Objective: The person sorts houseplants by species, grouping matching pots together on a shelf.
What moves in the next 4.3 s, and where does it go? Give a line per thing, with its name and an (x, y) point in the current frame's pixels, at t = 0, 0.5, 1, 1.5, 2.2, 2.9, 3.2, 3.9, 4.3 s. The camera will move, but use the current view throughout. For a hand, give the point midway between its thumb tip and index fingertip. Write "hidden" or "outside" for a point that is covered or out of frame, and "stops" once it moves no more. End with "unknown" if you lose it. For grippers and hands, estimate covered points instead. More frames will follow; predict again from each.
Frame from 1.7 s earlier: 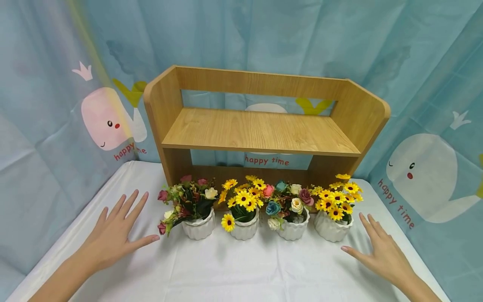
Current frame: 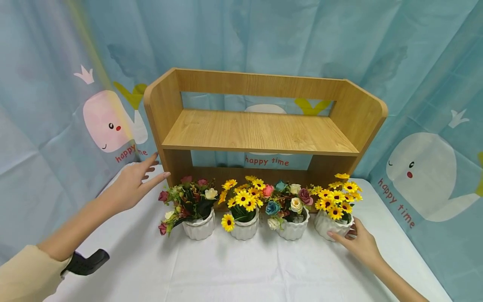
tall sunflowers in white pot: (334, 213) (334, 213) (334, 213) (334, 213) (335, 212) (341, 212) (343, 211) (347, 194) (344, 181)
left hand: (155, 163) (156, 155) (156, 146) (157, 147) (158, 147) (158, 146) (158, 146) (156, 148) (155, 149)
right hand: (336, 226) (335, 225) (338, 222) (338, 221) (337, 222) (347, 223) (349, 222) (354, 204) (351, 192)

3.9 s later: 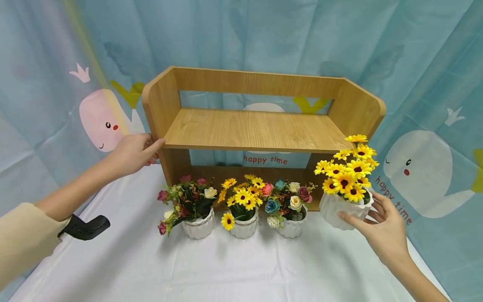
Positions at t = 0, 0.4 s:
tall sunflowers in white pot: (346, 192) (343, 179)
right hand: (353, 201) (350, 190)

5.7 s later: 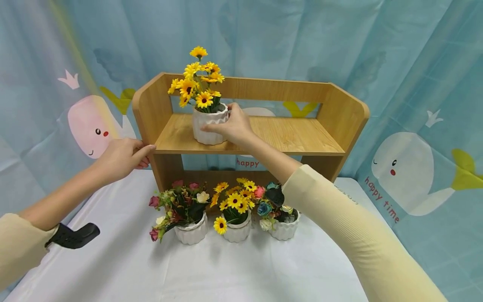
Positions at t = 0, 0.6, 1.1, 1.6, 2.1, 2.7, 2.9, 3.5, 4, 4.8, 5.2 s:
right hand: (208, 115) (216, 114) (226, 126) (233, 148) (233, 175) (235, 203) (236, 210) (235, 224) (235, 225) (234, 224) (231, 227)

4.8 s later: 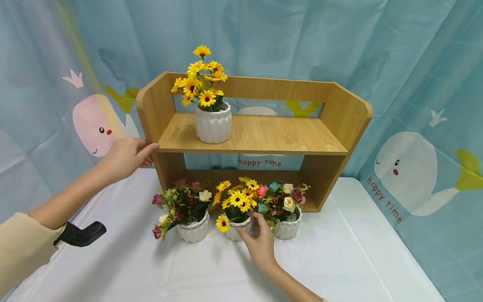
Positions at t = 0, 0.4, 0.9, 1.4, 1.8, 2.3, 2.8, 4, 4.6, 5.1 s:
short sunflowers in white pot: (238, 213) (237, 213) (237, 213) (237, 213) (235, 215) (234, 214) (234, 209) (238, 197) (242, 189) (247, 180)
right hand: (236, 222) (233, 225) (236, 220) (231, 225) (230, 229) (229, 229) (229, 224) (235, 212) (241, 206) (247, 197)

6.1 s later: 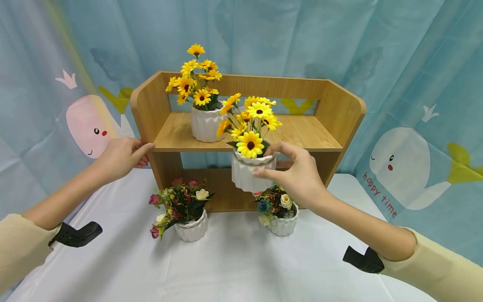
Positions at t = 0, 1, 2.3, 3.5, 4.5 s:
short sunflowers in white pot: (251, 149) (269, 107) (290, 102) (291, 107) (291, 107)
right hand: (256, 167) (270, 121) (291, 110) (300, 114) (296, 144)

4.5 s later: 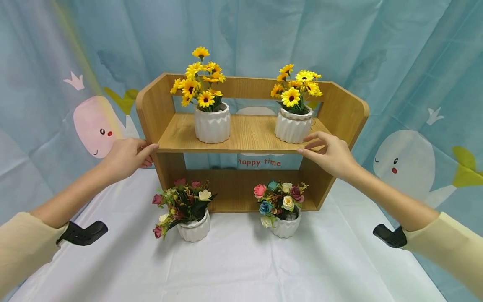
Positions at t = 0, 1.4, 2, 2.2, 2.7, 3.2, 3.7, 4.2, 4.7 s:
pink, blue and cream roses in white pot: (283, 211) (283, 211) (283, 211) (283, 211) (283, 211) (282, 211) (282, 211) (281, 204) (274, 196)
right hand: (299, 146) (304, 194) (295, 211) (293, 214) (288, 221) (287, 223) (286, 225) (286, 219) (278, 209)

